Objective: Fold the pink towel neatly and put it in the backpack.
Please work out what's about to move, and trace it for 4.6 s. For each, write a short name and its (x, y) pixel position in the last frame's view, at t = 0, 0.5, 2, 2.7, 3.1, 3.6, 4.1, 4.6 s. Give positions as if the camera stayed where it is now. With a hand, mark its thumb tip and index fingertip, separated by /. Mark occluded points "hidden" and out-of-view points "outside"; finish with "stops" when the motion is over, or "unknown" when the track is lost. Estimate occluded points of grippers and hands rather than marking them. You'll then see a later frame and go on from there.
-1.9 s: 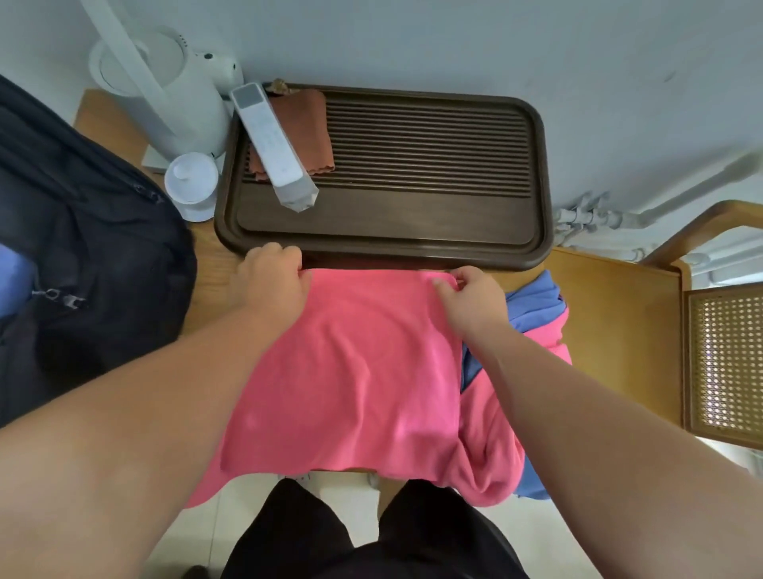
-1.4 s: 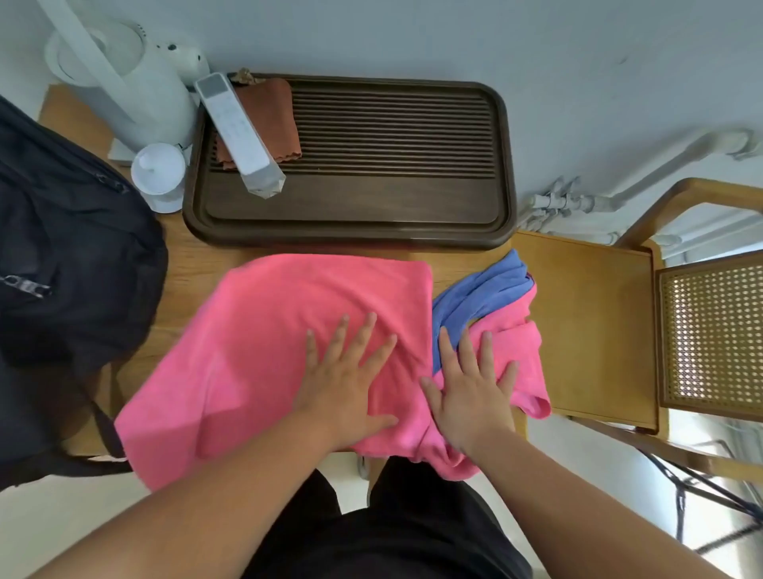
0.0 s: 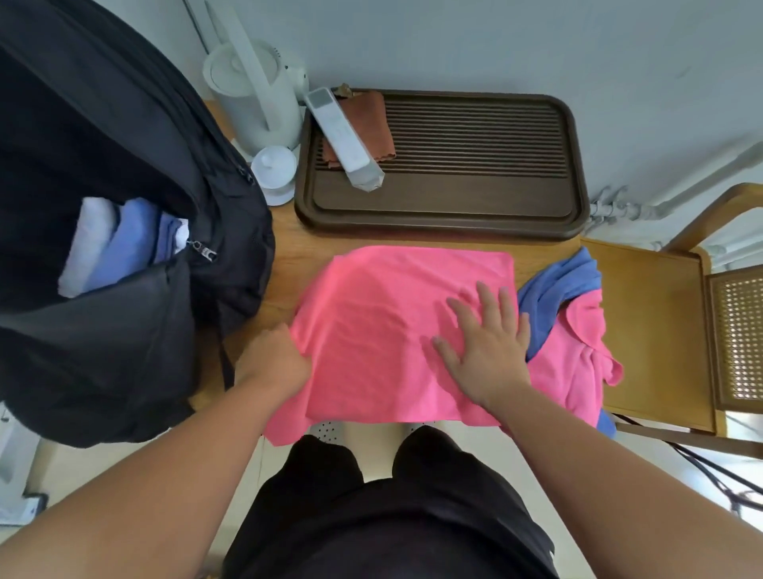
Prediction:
pink towel: (393, 334) (398, 330) (391, 325) (419, 325) (413, 322) (422, 340) (413, 334) (413, 335)
left hand: (303, 352)/(290, 347) (294, 351)/(292, 345) (266, 289)/(261, 301) (317, 287)/(328, 294) (283, 286)/(292, 290) (390, 246)/(391, 257) (358, 332)/(343, 294) (347, 283)/(358, 250)
right hand: (435, 333)/(451, 295) (375, 391)/(371, 338) (386, 395)/(378, 343) (355, 345)/(355, 335) (369, 371)/(362, 368) (425, 420)/(410, 412) (421, 310)/(427, 296) (426, 272)/(430, 268)

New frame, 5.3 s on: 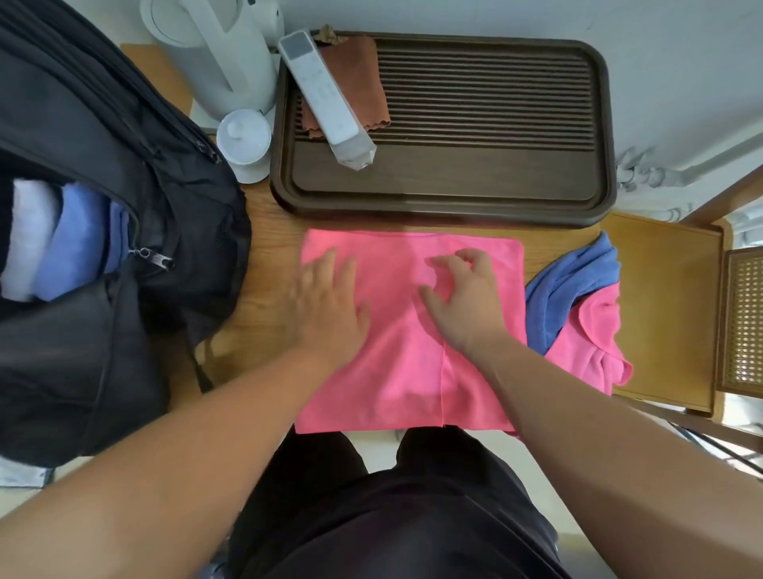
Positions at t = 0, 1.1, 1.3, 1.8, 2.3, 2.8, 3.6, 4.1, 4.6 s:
pink towel: (408, 331) (355, 321) (359, 318) (365, 329) (358, 334) (356, 333) (348, 333) (342, 340) (357, 338)
left hand: (366, 300)/(347, 256) (400, 405)/(377, 380) (388, 410)/(369, 393) (366, 418)/(362, 426) (356, 414)/(355, 422) (354, 409)/(344, 426) (353, 411)/(341, 429) (336, 428)/(320, 452) (344, 420)/(339, 435)
right hand: (420, 288)/(430, 262) (423, 352)/(424, 289) (420, 360)/(411, 288) (423, 392)/(418, 317) (381, 315)/(393, 269) (385, 304)/(393, 259) (379, 299)/(383, 264) (371, 267)/(380, 250) (413, 279)/(430, 242)

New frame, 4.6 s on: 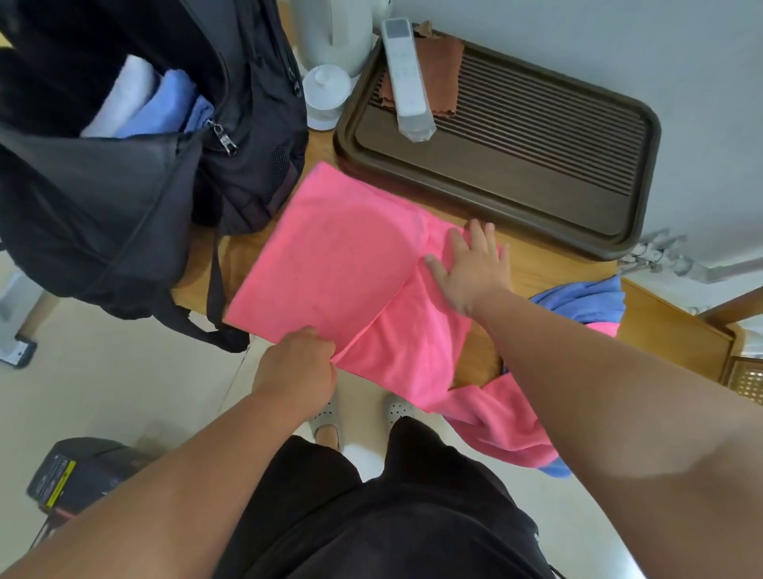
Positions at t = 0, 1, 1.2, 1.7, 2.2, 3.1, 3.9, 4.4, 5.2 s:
pink towel: (364, 284) (389, 280) (391, 290) (415, 299) (417, 299) (383, 297) (399, 282) (407, 289) (392, 297)
left hand: (326, 355)/(317, 364) (361, 365)/(347, 371) (410, 391)/(401, 398) (420, 402)/(405, 402) (445, 384)/(433, 384) (365, 260)/(365, 228) (367, 188)/(375, 189) (339, 253)/(343, 258) (314, 264)/(313, 271)
right hand: (430, 251)/(456, 229) (462, 233)/(454, 222) (468, 256)/(469, 259) (501, 242)/(491, 250) (473, 285)/(490, 256) (431, 280)/(455, 247) (494, 240)/(486, 233) (496, 301)/(487, 295) (504, 323)/(494, 312)

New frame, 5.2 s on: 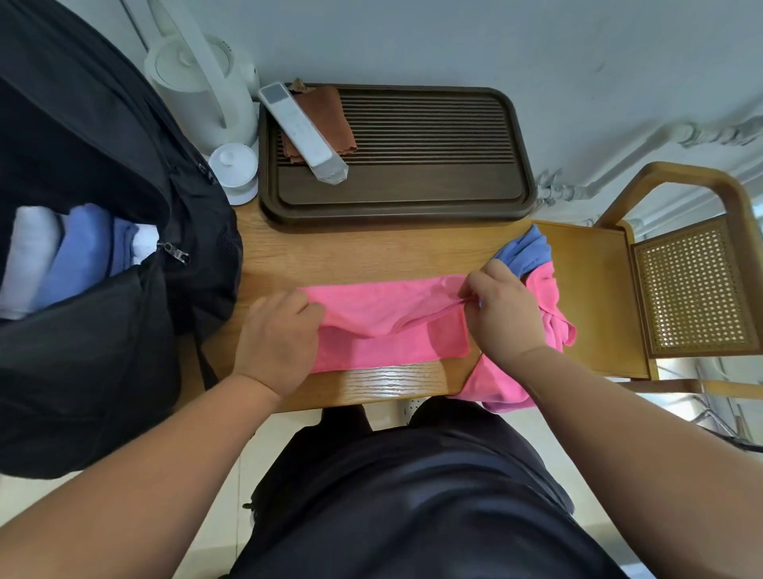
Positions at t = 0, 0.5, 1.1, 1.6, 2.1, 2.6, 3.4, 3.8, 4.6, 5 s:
pink towel: (384, 322) (382, 325) (380, 322) (380, 322) (381, 324) (431, 319) (425, 320) (437, 306) (312, 217) (170, 241)
left hand: (304, 325)/(307, 332) (329, 376)/(314, 376) (359, 340)/(329, 296) (312, 323)/(277, 307) (312, 326)/(310, 321) (421, 298)/(420, 272) (407, 318)/(383, 305) (431, 309)/(428, 289) (281, 220)/(270, 174) (50, 241)/(16, 198)
right hand: (478, 301)/(466, 296) (443, 357)/(440, 333) (399, 327)/(417, 284) (355, 335)/(377, 288) (355, 334)/(374, 289) (450, 313)/(443, 313) (457, 357)/(438, 310) (458, 308)/(450, 267) (337, 190)/(327, 164) (211, 235)/(181, 188)

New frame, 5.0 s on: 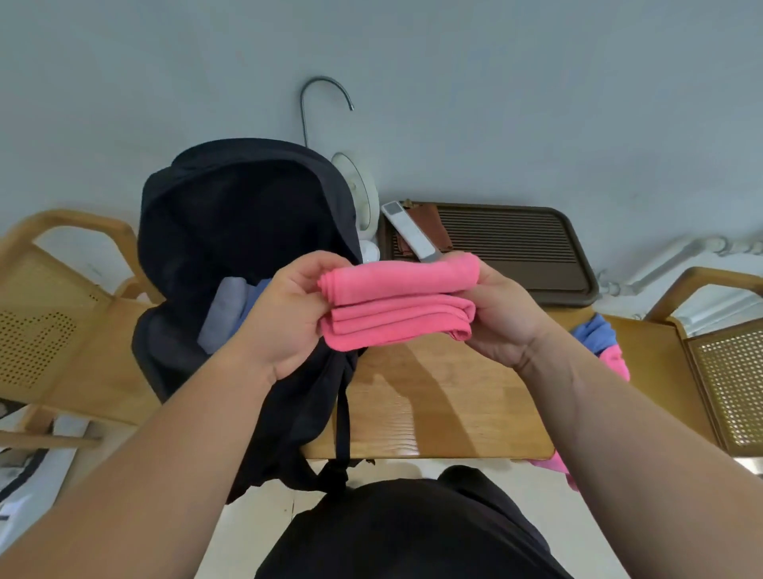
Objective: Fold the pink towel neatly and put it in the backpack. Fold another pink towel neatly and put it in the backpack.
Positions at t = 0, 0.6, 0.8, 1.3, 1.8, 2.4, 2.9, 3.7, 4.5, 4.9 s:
pink towel: (398, 301) (323, 341) (299, 335) (269, 291) (287, 295) (290, 304) (311, 317) (301, 308) (326, 307) (326, 307)
pink towel: (613, 364) (613, 364) (613, 364) (613, 364) (613, 364) (613, 364) (613, 364) (613, 364) (613, 364) (621, 408)
left hand: (342, 296)/(362, 272) (309, 343)/(302, 332) (282, 336)/(271, 321) (246, 299)/(239, 283) (254, 309)/(266, 275) (248, 347)/(262, 338) (242, 340)/(278, 318) (264, 323)/(282, 308) (532, 379)/(522, 379) (561, 423)/(539, 405)
right hand: (432, 298)/(422, 271) (378, 322)/(361, 331) (332, 303)/(332, 320) (265, 280)/(280, 275) (290, 268)/(336, 256) (293, 301)/(273, 302) (301, 330)/(308, 307) (289, 335)/(303, 299) (563, 394)/(569, 380) (604, 432)/(614, 441)

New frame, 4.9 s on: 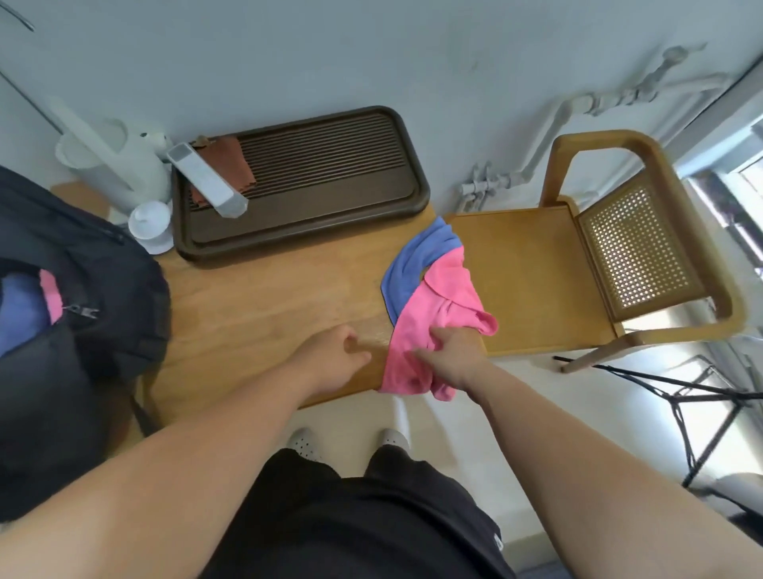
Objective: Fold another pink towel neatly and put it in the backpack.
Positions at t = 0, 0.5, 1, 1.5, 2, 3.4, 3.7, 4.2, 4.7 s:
pink towel: (435, 320) (433, 321) (362, 317) (326, 326) (303, 417) (294, 336) stops
crumpled blue towel: (415, 263) (415, 263) (415, 263) (415, 263) (415, 263) (413, 301) (426, 302) (440, 313) (443, 318)
left hand: (368, 354)/(357, 338) (385, 334)/(389, 342) (363, 258)/(378, 257) (223, 296)/(201, 319) (221, 384)/(219, 400) (352, 332)/(332, 286) (382, 353)/(365, 293) (403, 365)/(365, 293) (414, 345)/(396, 294)
right hand: (415, 350)/(428, 356) (413, 349)/(416, 323) (419, 285)/(408, 269) (419, 296)/(435, 303) (309, 378)/(321, 374) (384, 300)/(394, 255) (419, 315)/(402, 266) (404, 301)/(401, 255) (434, 285)/(441, 256)

